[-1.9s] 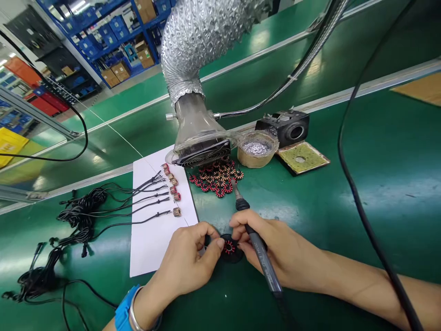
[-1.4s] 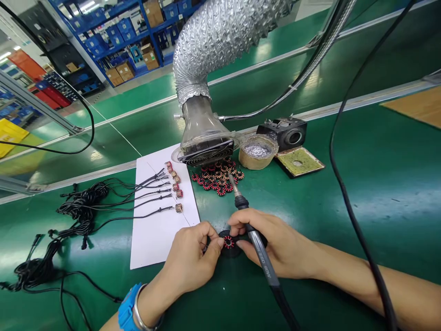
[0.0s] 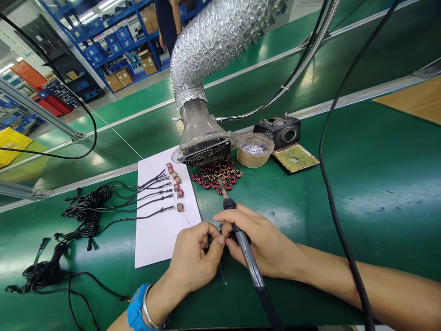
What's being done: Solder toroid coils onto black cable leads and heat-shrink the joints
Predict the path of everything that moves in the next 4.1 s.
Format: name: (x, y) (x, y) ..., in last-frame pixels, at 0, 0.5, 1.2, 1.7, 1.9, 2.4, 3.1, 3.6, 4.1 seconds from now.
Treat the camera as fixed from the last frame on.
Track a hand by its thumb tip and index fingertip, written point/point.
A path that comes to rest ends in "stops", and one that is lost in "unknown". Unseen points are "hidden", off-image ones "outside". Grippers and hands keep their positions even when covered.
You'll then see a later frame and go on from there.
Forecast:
soldering iron: (245, 246) (259, 232) (249, 230) (264, 238) (260, 248) (261, 249) (252, 239) (259, 250) (269, 241)
thin solder wire: (187, 220) (186, 218) (187, 205) (183, 223) (190, 228) (189, 225) (193, 226) (191, 224) (186, 226)
left hand: (220, 236)/(219, 244) (219, 235)/(219, 240) (228, 235)/(230, 243) (221, 240)/(220, 252) (236, 258)/(234, 260) (229, 248)/(233, 262) (242, 256)/(240, 269) (236, 248)/(236, 265) (223, 247)/(226, 260)
right hand: (234, 237)/(216, 223) (250, 234)/(228, 214) (239, 232)/(224, 217) (248, 237)/(230, 221) (246, 243)/(229, 235) (244, 241)/(231, 236) (249, 242)/(227, 224) (244, 245)/(231, 238) (251, 234)/(236, 223)

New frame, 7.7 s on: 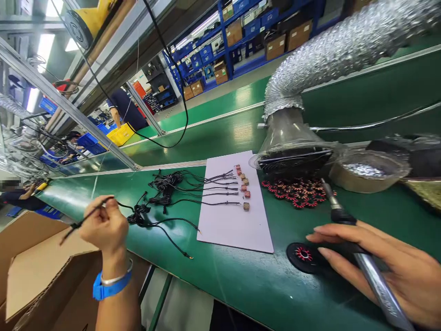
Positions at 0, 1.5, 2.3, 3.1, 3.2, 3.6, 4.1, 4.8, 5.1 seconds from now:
soldering iron: (362, 257) (365, 248) (355, 264) (352, 262) (349, 262) (358, 253) (353, 265) outside outside
bundled black cable: (136, 218) (195, 216) stops
thin solder wire: hidden (265, 221) (262, 216) (258, 215) (257, 218) (247, 214) (250, 212) (246, 214) (247, 216)
left hand: (119, 201)/(118, 198) (301, 240)/(303, 250) (299, 241)/(302, 259) (302, 247)/(295, 258) (301, 254)/(300, 263) (300, 251)/(301, 259) (302, 244)/(297, 253) (292, 243)/(290, 254) (293, 243)/(292, 255)
right hand: (321, 250)/(315, 232) (318, 241)/(323, 221) (310, 248)/(319, 245) (312, 250)/(310, 239) (307, 255)/(305, 243) (315, 244)/(311, 229) (314, 247)/(306, 236) (394, 275)/(364, 251) (391, 275)/(372, 262)

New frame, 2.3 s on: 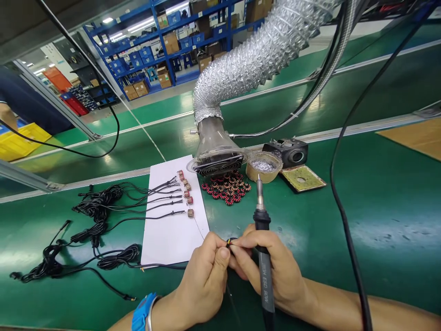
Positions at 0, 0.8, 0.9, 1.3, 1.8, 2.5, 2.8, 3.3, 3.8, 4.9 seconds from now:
soldering iron: (264, 257) (262, 258) (260, 262) (265, 248) (263, 261) (323, 270) (322, 268) (319, 268) (318, 276) (317, 274)
thin solder wire: (199, 229) (197, 227) (196, 231) (186, 229) (189, 226) stops
left hand: (228, 249)/(232, 264) (231, 252)/(229, 263) (232, 258)/(233, 266) (231, 257)/(232, 263) (232, 249)/(229, 258) (226, 248)/(226, 258) (227, 247)/(227, 258) stops
right hand: (237, 251)/(241, 249) (238, 254)/(234, 246) (234, 262)/(230, 254) (239, 246)/(234, 235) (239, 249)/(231, 243) (284, 262)/(267, 247) (283, 259)/(273, 251) (283, 259)/(272, 251) (283, 268)/(270, 258) (283, 260)/(269, 239)

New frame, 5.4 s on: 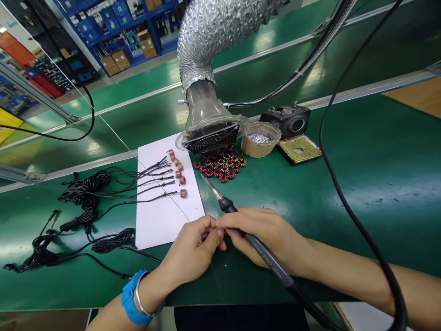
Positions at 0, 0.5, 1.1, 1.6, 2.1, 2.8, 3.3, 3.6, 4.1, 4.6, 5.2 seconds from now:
soldering iron: (254, 241) (252, 235) (250, 254) (344, 266) (355, 280) (349, 281) (356, 281) (354, 280) (351, 280) stops
bundled black cable: (115, 241) (116, 240) (116, 240) (116, 242) (118, 244) (121, 242) (122, 241) stops
thin solder wire: (182, 211) (183, 213) (186, 212) (186, 214) (190, 213) stops
left hand: (223, 228)/(226, 239) (224, 231)/(228, 240) (236, 236)/(229, 243) (231, 231)/(227, 239) (231, 231)/(231, 240) (231, 233)/(230, 241) (229, 231)/(228, 240) (230, 232)/(229, 241) stops
right hand: (233, 229)/(218, 229) (236, 235)/(222, 227) (241, 241)/(228, 249) (300, 249)/(281, 227) (312, 269)/(293, 253) (312, 272)/(290, 256) (315, 271)/(296, 254) (312, 266)/(292, 251) (309, 267)/(291, 252) (311, 267)/(294, 252) (308, 269)/(291, 251)

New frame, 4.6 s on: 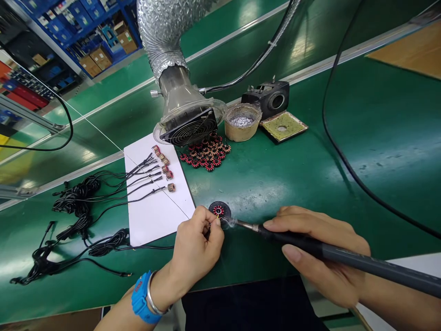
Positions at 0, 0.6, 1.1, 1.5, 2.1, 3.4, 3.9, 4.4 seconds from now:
soldering iron: (322, 251) (320, 251) (324, 251) (325, 251) (331, 231) (239, 221) stops
left hand: (220, 223)/(218, 229) (219, 223)/(218, 230) (218, 223)/(218, 229) (219, 223)/(218, 231) (210, 214)/(212, 225) (208, 216)/(211, 223) (208, 220)/(211, 224) (209, 220)/(213, 228)
right hand: (288, 244)/(269, 232) (285, 245)/(266, 231) (290, 246)/(271, 232) (290, 245)/(270, 229) (296, 229)/(286, 200) (220, 214)/(208, 212) (223, 216)/(209, 215) (224, 215)/(210, 214)

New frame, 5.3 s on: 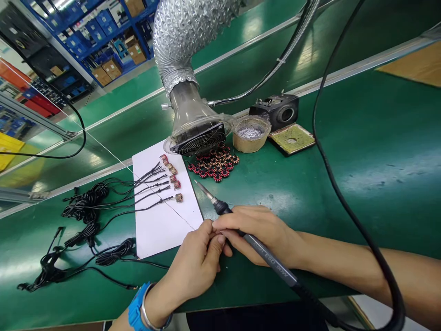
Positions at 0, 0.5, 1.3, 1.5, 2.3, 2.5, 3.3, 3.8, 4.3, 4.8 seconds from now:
soldering iron: (251, 240) (254, 240) (254, 248) (254, 248) (301, 230) (338, 237) (338, 237) (339, 243) (347, 244) (351, 244)
bundled black cable: (117, 252) (115, 254) (114, 254) (114, 256) (116, 255) (119, 253) (127, 251) (129, 249) stops
thin solder wire: (184, 219) (181, 216) (183, 216) (183, 219) (183, 211) (188, 211) stops
left hand: (224, 235)/(226, 244) (225, 229)/(225, 240) (227, 233)/(226, 246) (227, 233)/(233, 251) (231, 220)/(224, 230) (235, 221)/(228, 230) stops
right hand: (231, 232)/(216, 229) (235, 233)/(221, 229) (238, 239)/(221, 240) (240, 241)/(220, 238) (261, 217)/(245, 208) (296, 232)/(276, 214) (297, 235)/(283, 228) (301, 240)/(284, 235) (306, 241)/(289, 233) (308, 241)/(289, 231)

